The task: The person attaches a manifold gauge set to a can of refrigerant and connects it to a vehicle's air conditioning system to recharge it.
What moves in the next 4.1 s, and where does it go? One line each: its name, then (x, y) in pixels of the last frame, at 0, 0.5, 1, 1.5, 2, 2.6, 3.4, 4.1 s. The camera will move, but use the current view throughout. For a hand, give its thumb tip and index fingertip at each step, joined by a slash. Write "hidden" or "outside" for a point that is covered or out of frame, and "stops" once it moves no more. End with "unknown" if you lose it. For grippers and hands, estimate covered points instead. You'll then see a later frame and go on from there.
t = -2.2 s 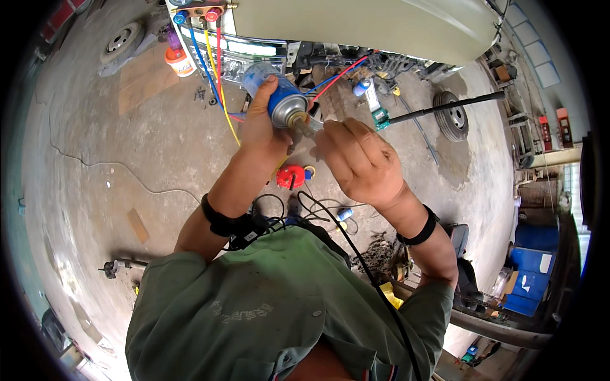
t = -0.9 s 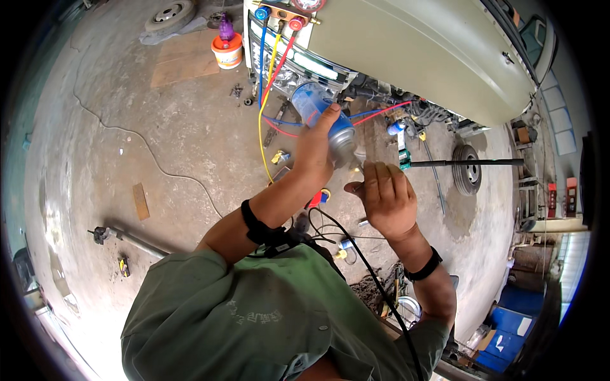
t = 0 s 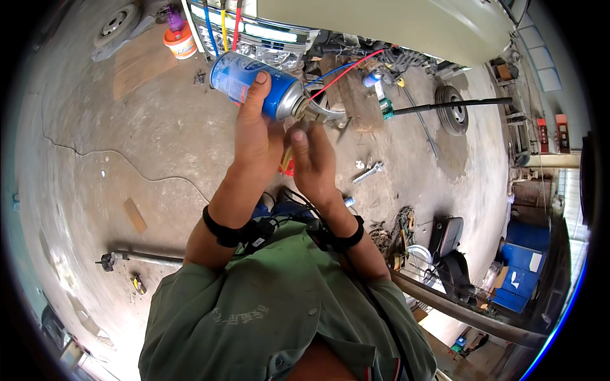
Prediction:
blue refrigerant can: (257, 86) (282, 88) (306, 105) (313, 150) (286, 137) (264, 116) (239, 93) (226, 83)
metal can tap valve with T-handle: (318, 112) (350, 96) (367, 104) (352, 102) (334, 103) (330, 104) (312, 112) (278, 102)
yellow charging hose: (224, 33) (249, 37) (290, 75) (295, 103) (262, 103) (247, 78) (246, 157) (252, 164)
left hand: (258, 74)/(272, 71) (266, 86)/(298, 70) (248, 108)/(284, 88) (309, 184)/(303, 146) (280, 180)/(273, 138) (245, 126)/(242, 95) (207, 83)/(220, 58) (221, 77)/(263, 73)
right hand: (295, 133)/(294, 124) (354, 118)/(340, 118) (367, 114)/(354, 110) (354, 113)/(355, 112) (333, 114)/(327, 118) (331, 111)/(318, 118) (312, 118)/(290, 130) (315, 144)/(337, 127)

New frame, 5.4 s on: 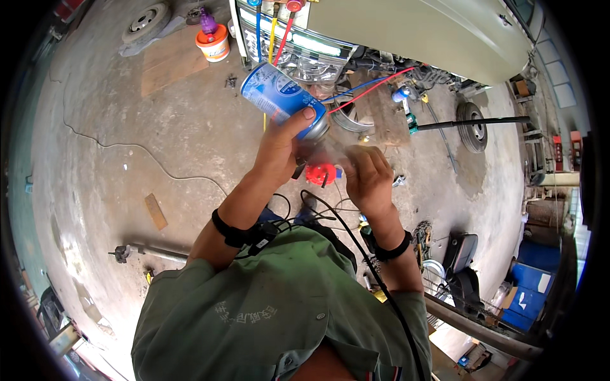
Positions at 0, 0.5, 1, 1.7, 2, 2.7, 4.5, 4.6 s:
blue refrigerant can: (285, 102) (293, 106) (301, 110) (306, 111) (312, 112) (295, 105) (233, 109) (232, 109)
metal can tap valve with T-handle: (327, 149) (346, 152) (352, 165) (356, 168) (359, 166) (346, 159) (285, 150) (283, 150)
yellow charging hose: (265, 124) (262, 138) (265, 137) (267, 144) (260, 154) (273, 124) (249, 80) (248, 80)
left hand: (311, 112)/(312, 103) (323, 124)/(323, 113) (329, 134)/(329, 119) (335, 136)/(336, 121) (343, 137)/(341, 121) (322, 119)/(327, 116) (252, 123)/(265, 113) (248, 122)/(263, 112)
right hand: (345, 157)/(347, 152) (346, 181)/(365, 157) (353, 183)/(368, 162) (366, 180)/(368, 174) (369, 179)/(371, 163) (349, 175)/(354, 170) (299, 163)/(295, 157) (295, 162)/(297, 149)

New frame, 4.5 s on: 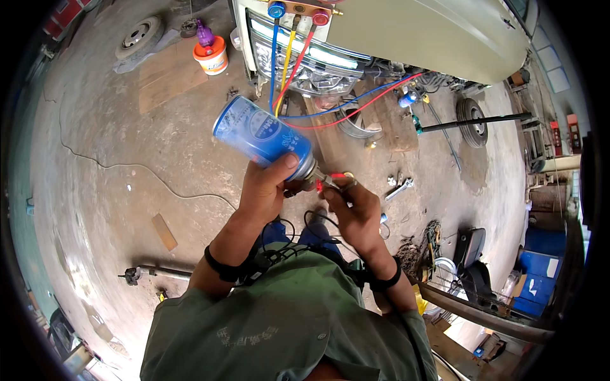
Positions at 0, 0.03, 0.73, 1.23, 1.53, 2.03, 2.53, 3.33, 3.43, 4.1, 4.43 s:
blue refrigerant can: (264, 138) (263, 137) (241, 136) (227, 113) (211, 102) (210, 100) (213, 92) (212, 91) (212, 92) (210, 94) (205, 93)
metal can tap valve with T-handle: (323, 179) (321, 179) (301, 170) (272, 154) (247, 151) (240, 147) (244, 140) (242, 139) (242, 142) (239, 144) (233, 144)
yellow charging hose: (279, 105) (278, 104) (278, 117) (262, 105) (251, 105) (257, 110) (267, 108) (268, 111) stops
left hand: (291, 155)/(297, 140) (285, 154)/(294, 138) (262, 147)/(269, 135) (241, 126)/(254, 118) (219, 120)/(240, 107) (216, 119)/(235, 108) (215, 111)/(237, 101) (215, 115)/(239, 100) (215, 119)/(239, 101) (211, 118)/(234, 100) (206, 118)/(232, 102)
right hand: (335, 190)/(332, 185) (331, 189)/(333, 177) (308, 185)/(314, 172) (278, 168)/(293, 157) (281, 149)/(259, 182) (240, 166)/(249, 168) (257, 159)/(250, 165) (259, 165)/(250, 162) (261, 160)/(238, 169) (242, 168)/(244, 161) (249, 159)/(236, 171)

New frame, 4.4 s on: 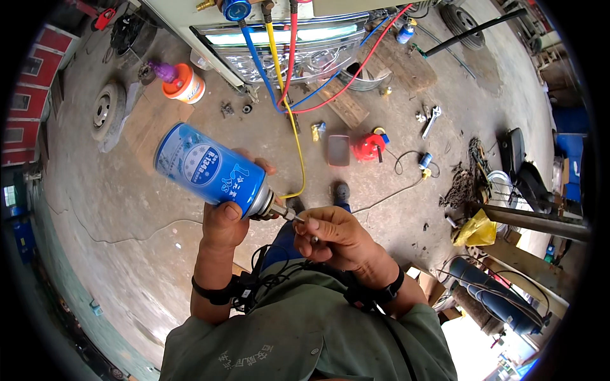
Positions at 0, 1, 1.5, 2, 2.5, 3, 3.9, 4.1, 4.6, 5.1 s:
blue refrigerant can: (212, 171) (185, 175) (148, 204) (149, 205) (148, 196) (168, 179) (197, 179) (196, 179) (206, 173) (199, 173)
metal can tap valve with T-handle: (283, 211) (249, 200) (203, 223) (206, 223) (214, 204) (248, 197) (280, 207) (279, 207) (287, 201) (279, 203)
yellow charging hose: (300, 155) (303, 157) (306, 179) (307, 182) (284, 183) (276, 169) (298, 181) (299, 176) (299, 172) (291, 170)
left hand: (238, 209)/(249, 156) (190, 193)/(213, 155) (145, 218)/(170, 184) (146, 217)/(172, 184) (151, 203)/(171, 175) (186, 189)/(203, 159) (212, 192)/(232, 161) (214, 192)/(236, 163) (224, 182)/(246, 159) (218, 184)/(238, 161)
right hand: (311, 218)/(301, 233) (296, 226)/(302, 209) (263, 3)/(264, 27) (266, 3)/(265, 26) (237, 73)/(245, 89) (281, 175)/(275, 220) (298, 225)/(314, 206) (301, 233)/(318, 212) (306, 221)/(321, 201) (296, 230)/(310, 198)

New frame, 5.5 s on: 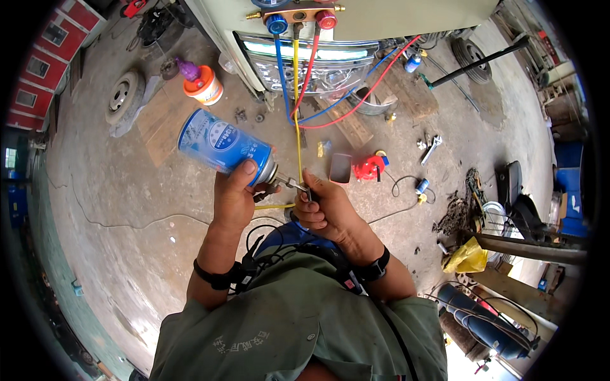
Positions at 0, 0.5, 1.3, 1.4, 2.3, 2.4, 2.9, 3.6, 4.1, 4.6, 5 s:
yellow charging hose: (298, 153) (297, 156) (292, 168) (293, 167) (288, 167) (288, 166) (288, 163) (291, 162) (287, 162) (288, 161) (295, 165)
left hand: (246, 158)/(259, 144) (241, 157)/(257, 144) (238, 153)/(254, 140) (240, 155)/(256, 142) (233, 154)/(249, 139) (236, 156)/(252, 142) (242, 161)/(256, 146) (238, 156)/(255, 144) (239, 161)/(258, 145) (233, 158)/(253, 140) (235, 170)/(249, 142)
right hand: (315, 172)/(302, 193) (309, 182)/(307, 185) (298, 200)/(311, 180) (303, 189)/(312, 184) (301, 191)/(307, 184) (299, 192)/(307, 188) (305, 194)/(303, 201) (293, 195)/(305, 189) (324, 173)/(293, 217) (298, 199)/(305, 179) (294, 204)/(285, 205)

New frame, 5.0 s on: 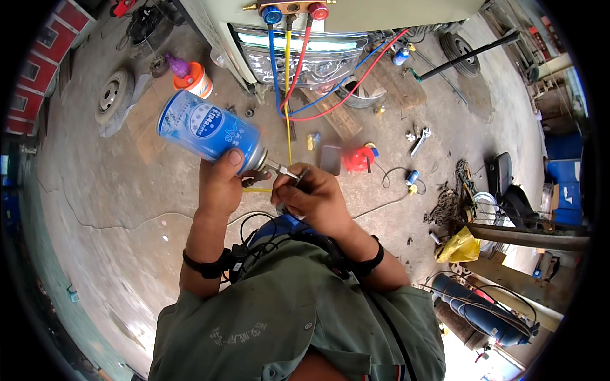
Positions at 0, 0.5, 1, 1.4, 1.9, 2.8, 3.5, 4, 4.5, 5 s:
blue refrigerant can: (212, 132) (212, 132) (209, 132) (209, 132) (207, 130) (201, 127) (204, 126) (160, 130) (148, 109) (150, 103)
metal can tap valve with T-handle: (279, 169) (278, 169) (275, 170) (277, 167) (274, 170) (271, 168) (275, 167) (218, 148) (193, 138) (191, 136)
yellow charging hose: (290, 145) (294, 146) (292, 147) (292, 145) (292, 146) (289, 149) (296, 140) (306, 162) (275, 167) (270, 143)
left hand: (231, 149)/(244, 125) (228, 146)/(243, 126) (226, 149)/(240, 126) (229, 151)/(240, 124) (231, 149)/(240, 122) (218, 144)/(239, 117) (228, 153)/(237, 113) (162, 134)/(189, 115) (144, 113)/(174, 102) (146, 106)/(177, 98)
right hand: (290, 184)/(280, 186) (294, 183)/(283, 184) (283, 188)/(287, 175) (286, 179)/(278, 181) (291, 181)/(280, 185) (294, 176)/(283, 187) (304, 159)/(281, 199) (279, 115)/(278, 110) (262, 10)/(257, 28) (263, 11)/(273, 20)

